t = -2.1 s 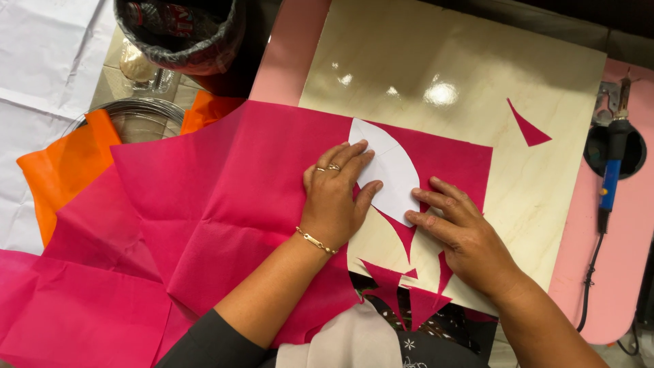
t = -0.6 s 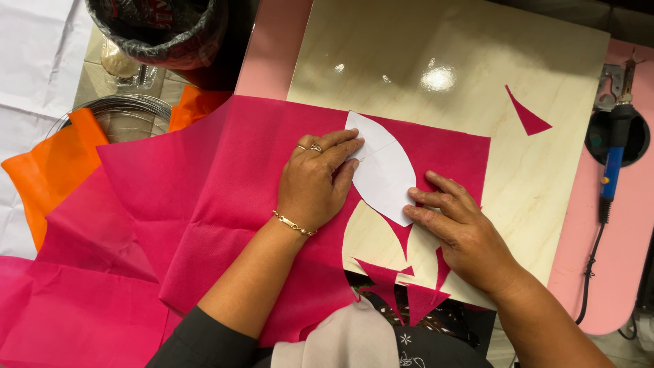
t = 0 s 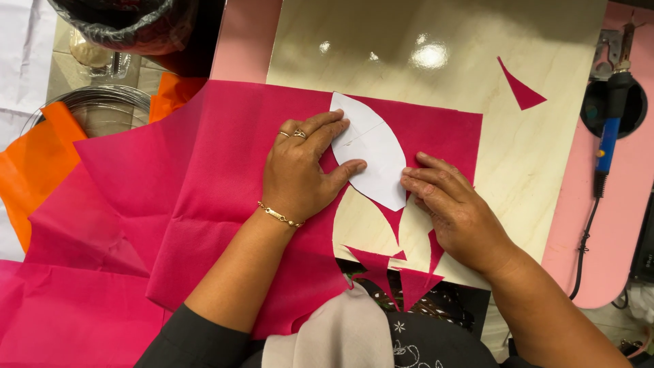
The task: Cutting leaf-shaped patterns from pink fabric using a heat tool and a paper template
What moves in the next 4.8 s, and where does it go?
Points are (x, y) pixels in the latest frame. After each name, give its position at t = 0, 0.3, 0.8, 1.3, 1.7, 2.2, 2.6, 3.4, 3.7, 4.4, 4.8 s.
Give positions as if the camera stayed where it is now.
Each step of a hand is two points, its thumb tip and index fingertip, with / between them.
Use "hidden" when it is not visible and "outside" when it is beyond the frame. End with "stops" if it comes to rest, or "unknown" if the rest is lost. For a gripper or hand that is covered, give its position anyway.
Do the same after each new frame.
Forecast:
white leaf-shaped paper template: (370, 151) (371, 150) (386, 166) (358, 149) (369, 145) stops
left hand: (360, 161)/(346, 123) (360, 161)/(344, 121) (376, 197)/(408, 146) (373, 118)/(382, 85) (336, 132)/(343, 125) (347, 138)/(346, 131) (349, 138)/(346, 130) (348, 140)/(345, 115) (348, 139)/(345, 115) (373, 159)/(348, 113) (372, 161)/(355, 114)
right hand: (414, 197)/(397, 179) (417, 196)/(402, 178) (417, 201)/(422, 161) (421, 200)/(428, 160) (425, 197)/(434, 156) (421, 196)/(430, 155) (419, 195)/(426, 158) (417, 195)/(402, 184) (420, 194)/(417, 162) (420, 194)/(413, 166) (418, 196)/(412, 166)

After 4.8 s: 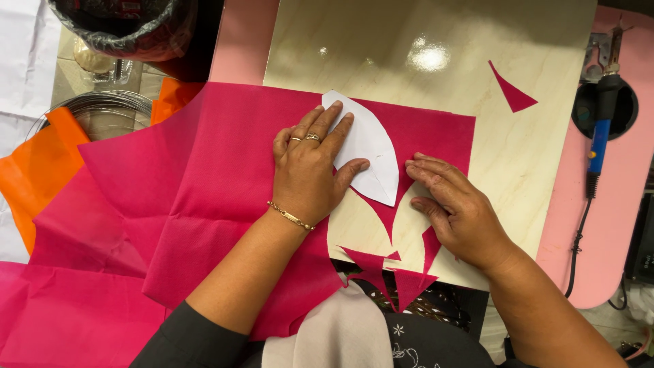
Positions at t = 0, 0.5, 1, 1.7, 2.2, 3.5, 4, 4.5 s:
white leaf-shaped paper template: (365, 149) (363, 150) (363, 152) (363, 152) (362, 153) (372, 185) (357, 165) (361, 75)
large pink fabric sheet: (215, 194) (215, 194) (215, 194) (215, 194) (215, 194) (205, 202) (218, 211) (211, 188)
left hand: (366, 164)/(349, 118) (366, 165)/(351, 118) (365, 167)/(350, 121) (364, 168)/(351, 121) (363, 172)/(348, 109) (365, 181)/(365, 125) (300, 183)/(317, 154) (336, 196)/(335, 146)
right hand: (410, 197)/(404, 168) (410, 198)/(393, 185) (409, 199)/(393, 181) (409, 199)/(395, 182) (415, 198)/(389, 201) (431, 194)/(424, 163) (425, 144)/(423, 121) (378, 99)/(404, 35)

